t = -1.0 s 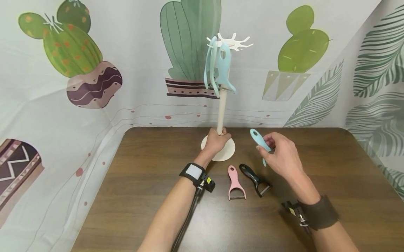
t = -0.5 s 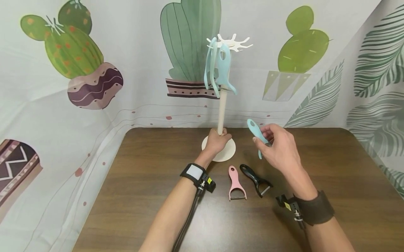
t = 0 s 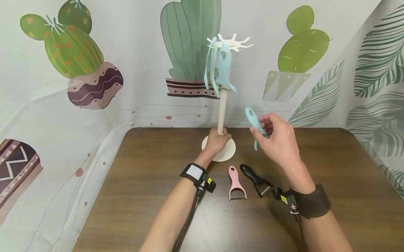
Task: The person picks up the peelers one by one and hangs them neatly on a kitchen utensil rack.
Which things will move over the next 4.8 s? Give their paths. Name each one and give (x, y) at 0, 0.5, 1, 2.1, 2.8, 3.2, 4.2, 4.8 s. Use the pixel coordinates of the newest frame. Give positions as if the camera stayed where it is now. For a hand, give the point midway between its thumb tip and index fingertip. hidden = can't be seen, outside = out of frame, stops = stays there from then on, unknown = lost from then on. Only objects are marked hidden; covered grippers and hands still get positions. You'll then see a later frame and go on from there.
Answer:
light blue peeler: (258, 126) (258, 114) (258, 103) (251, 76) (243, 68) (239, 69) stops
right hand: (253, 125) (254, 113) (255, 103) (248, 76) (240, 69) (238, 70) (237, 75) (245, 80)

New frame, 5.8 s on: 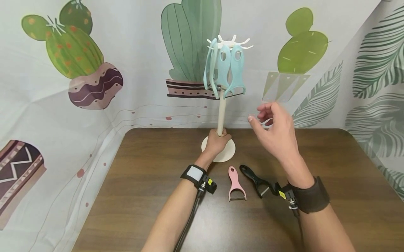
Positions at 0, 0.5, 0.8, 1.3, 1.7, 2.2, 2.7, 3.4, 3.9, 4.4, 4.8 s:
right hand: (252, 114) (251, 128) (253, 136) (256, 145) (255, 150) (254, 157) (252, 164) (250, 170) (249, 173) (248, 176) (249, 178)

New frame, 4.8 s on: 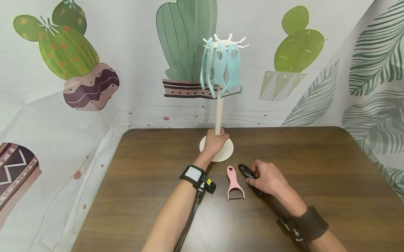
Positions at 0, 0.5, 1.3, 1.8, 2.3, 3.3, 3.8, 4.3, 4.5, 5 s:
black peeler: (253, 178) (254, 177) (255, 161) (254, 149) (255, 140) (256, 126) (256, 122) (257, 116) (256, 114) (256, 104)
right hand: (247, 177) (248, 175) (249, 159) (250, 148) (251, 139) (253, 125) (253, 121) (254, 115) (254, 113) (253, 105)

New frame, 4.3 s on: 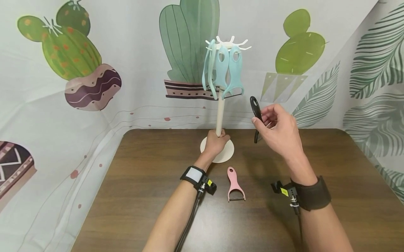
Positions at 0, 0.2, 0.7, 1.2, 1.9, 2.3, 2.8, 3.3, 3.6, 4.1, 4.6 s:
black peeler: (258, 118) (258, 115) (257, 106) (258, 101) (255, 98) (255, 94) (255, 87) (255, 83) (255, 81) (254, 79) (253, 77)
right hand: (255, 117) (255, 114) (254, 107) (254, 101) (253, 97) (252, 93) (252, 88) (252, 83) (252, 82) (250, 79) (250, 77)

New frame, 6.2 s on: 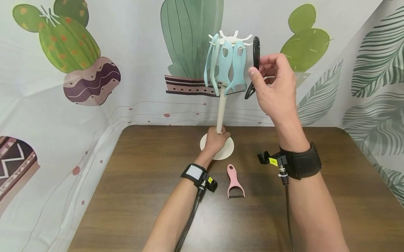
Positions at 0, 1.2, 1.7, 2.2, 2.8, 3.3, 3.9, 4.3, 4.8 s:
right hand: (252, 66) (245, 69) (244, 72) (244, 75) (245, 80) (247, 86) (248, 94) (247, 99) (246, 107)

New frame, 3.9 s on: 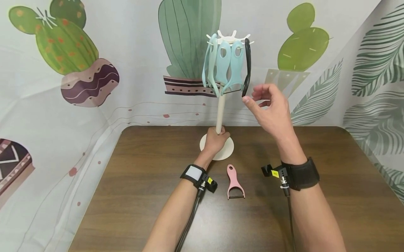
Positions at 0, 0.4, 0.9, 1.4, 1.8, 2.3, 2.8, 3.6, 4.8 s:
right hand: (247, 94) (246, 99) (245, 107) (244, 117) (243, 125) (242, 132) (241, 138) (239, 145) (232, 164)

